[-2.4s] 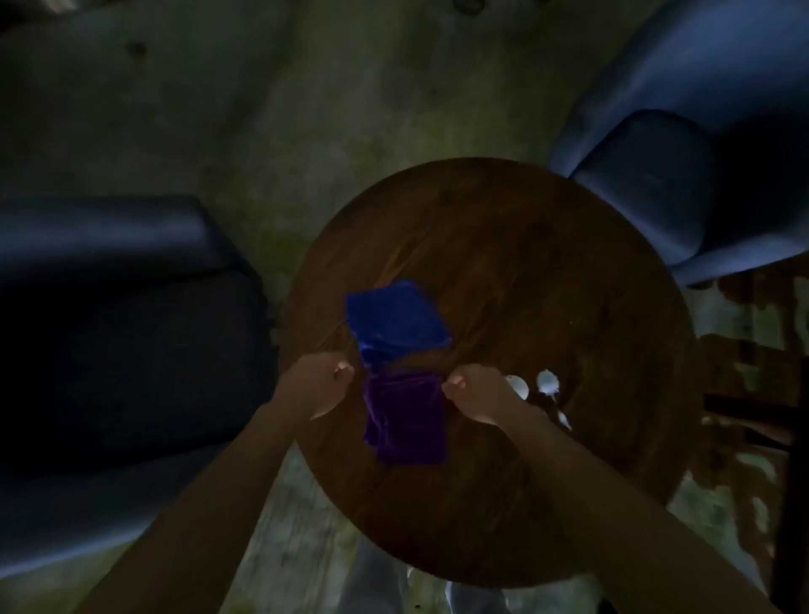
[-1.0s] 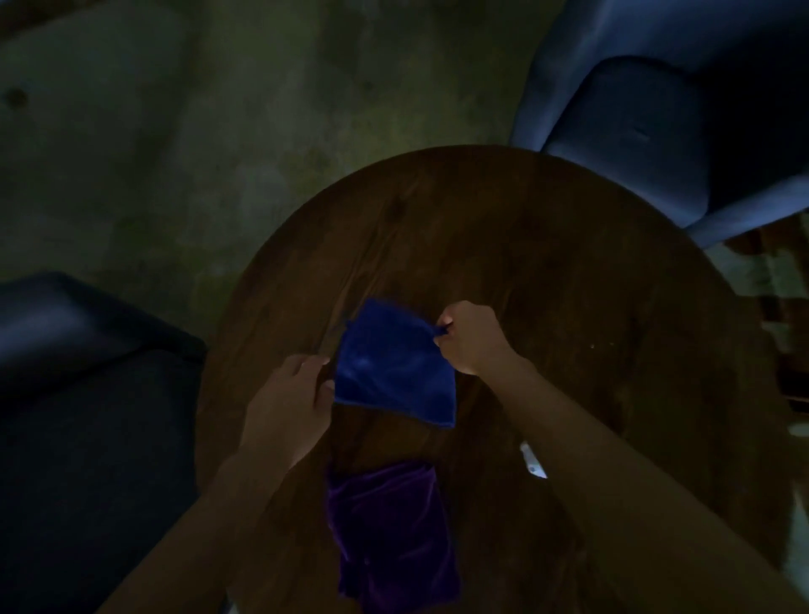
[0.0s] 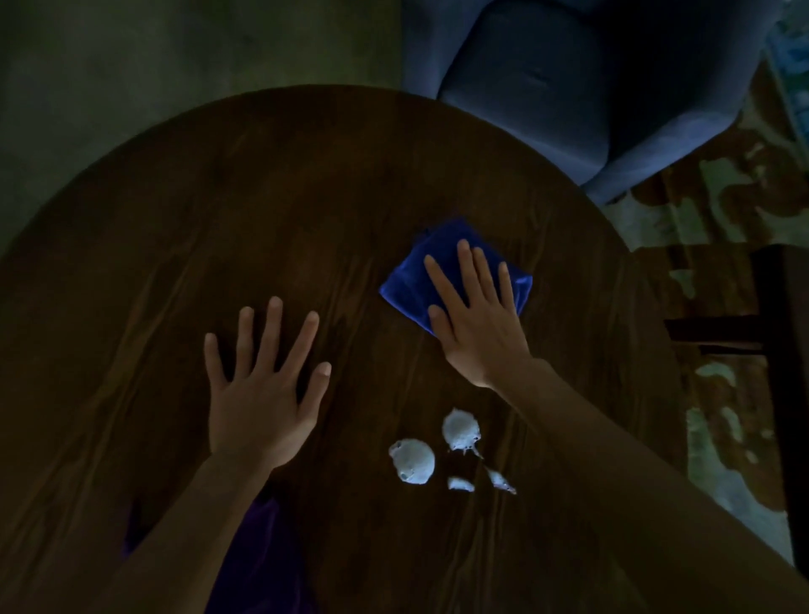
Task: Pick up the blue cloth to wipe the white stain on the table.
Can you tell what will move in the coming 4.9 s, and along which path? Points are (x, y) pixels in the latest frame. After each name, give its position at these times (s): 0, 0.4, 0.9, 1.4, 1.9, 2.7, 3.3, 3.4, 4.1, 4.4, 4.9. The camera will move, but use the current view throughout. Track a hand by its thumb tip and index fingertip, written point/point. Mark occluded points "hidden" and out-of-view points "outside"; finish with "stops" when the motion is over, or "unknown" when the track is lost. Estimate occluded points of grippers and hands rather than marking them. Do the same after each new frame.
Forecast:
blue cloth: (453, 277) (587, 300) (589, 489) (648, 473) (597, 430) (531, 414) (520, 509) (453, 492) (419, 501) (502, 361) (408, 337)
left hand: (322, 367)/(305, 313) (322, 366)/(305, 312) (321, 363)/(306, 311) (320, 364)/(306, 311) (320, 362)/(305, 310) (322, 361)/(306, 309) (321, 360)/(305, 310) (316, 359)/(303, 310) (262, 371)/(258, 322) stops
right hand: (435, 307)/(437, 261) (562, 310)/(574, 271) (550, 505)/(571, 457) (610, 450)/(627, 405) (554, 397)/(577, 359) (497, 403)/(500, 352) (486, 500)/(493, 445) (415, 491)/(421, 435) (390, 521)/(376, 463) (480, 346)/(489, 302) (388, 340)/(378, 296)

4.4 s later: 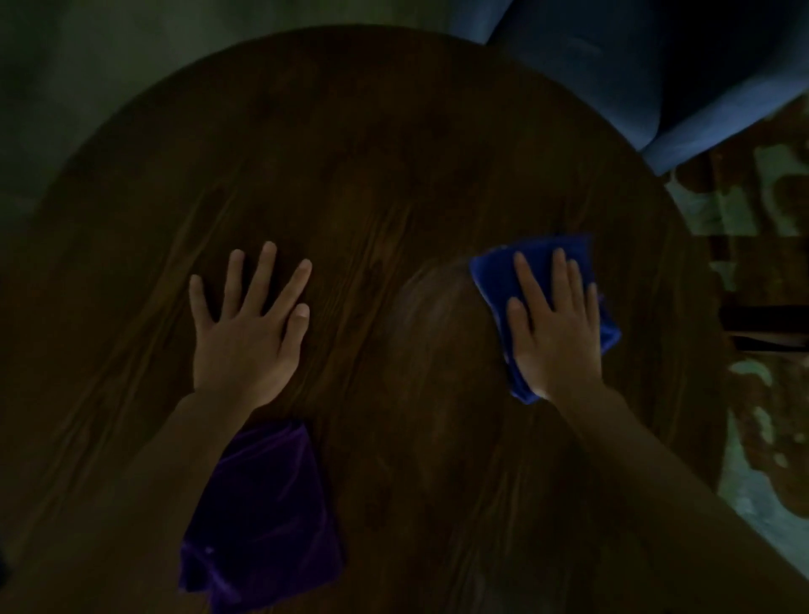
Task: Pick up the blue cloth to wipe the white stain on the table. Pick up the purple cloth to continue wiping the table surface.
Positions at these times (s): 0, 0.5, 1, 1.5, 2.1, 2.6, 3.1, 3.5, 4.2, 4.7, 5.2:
blue cloth: (541, 306) (442, 277) (562, 366) (488, 450) (485, 537) (451, 341) (553, 286) (364, 271) (215, 327) (224, 333) (224, 333)
purple cloth: (259, 516) (259, 516) (259, 516) (259, 516) (259, 516) (259, 516) (259, 516) (259, 516) (259, 516) (282, 506) (538, 408)
left hand: (300, 307)/(298, 260) (298, 305)/(297, 259) (300, 304)/(300, 258) (302, 304)/(299, 256) (304, 302)/(300, 256) (300, 303)/(297, 257) (242, 326)/(241, 281) (102, 403)/(91, 349) (120, 464)/(100, 411) (187, 507)/(164, 449) (347, 473)/(322, 416)
right hand: (515, 298)/(527, 256) (422, 285)/(414, 242) (528, 364)/(527, 314) (467, 483)/(434, 436) (474, 589)/(432, 535) (427, 372)/(408, 320) (515, 283)/(529, 236) (306, 271)/(331, 220) (148, 419)/(172, 338) (239, 539)/(243, 463) (518, 418)/(533, 356)

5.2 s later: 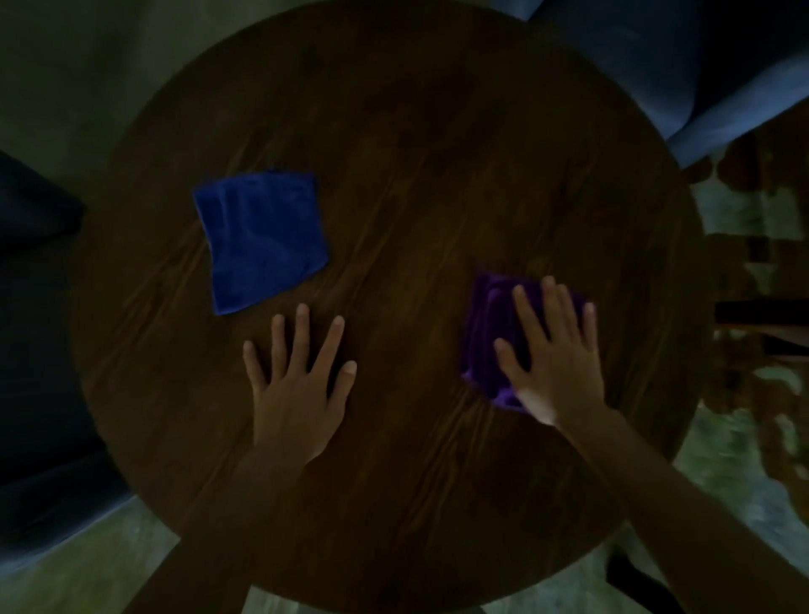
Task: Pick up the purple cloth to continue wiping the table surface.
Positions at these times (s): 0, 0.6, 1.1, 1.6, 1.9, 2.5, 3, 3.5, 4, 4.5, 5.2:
purple cloth: (525, 339) (426, 439) (512, 340) (504, 321) (465, 287) (522, 223) (545, 336) (433, 422) (452, 226) (416, 389) (484, 450)
right hand: (502, 338)/(524, 291) (401, 467)/(391, 404) (480, 343)/(507, 300) (489, 335)/(480, 283) (431, 297)/(442, 247) (484, 209)/(522, 178) (516, 345)/(512, 292) (423, 456)/(382, 410) (415, 236)/(430, 188) (426, 411)/(375, 382) (499, 481)/(446, 445)

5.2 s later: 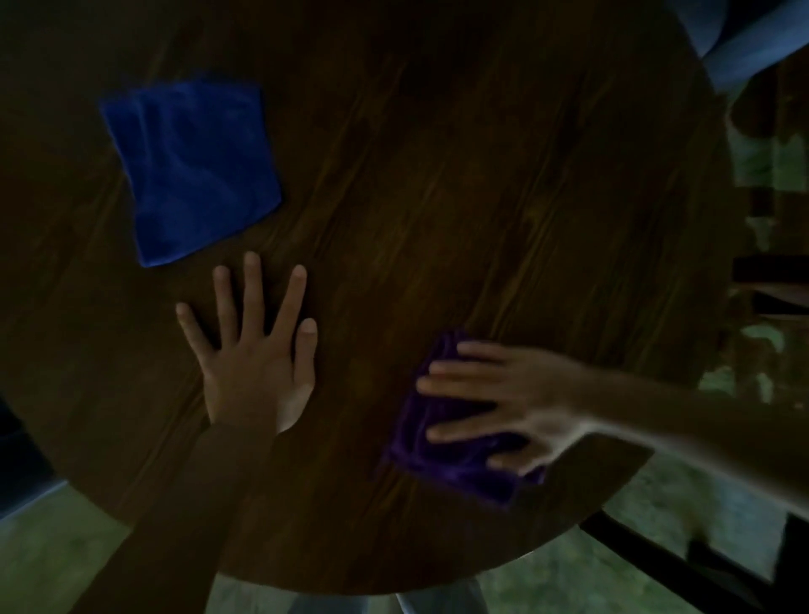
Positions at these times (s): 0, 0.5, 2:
purple cloth: (468, 420) (572, 223) (217, 350)
left hand: (305, 320)/(291, 271) (304, 321)/(288, 270) (118, 389)/(100, 337)
right hand: (483, 455)/(425, 418) (535, 220)/(580, 178) (170, 386)/(184, 308)

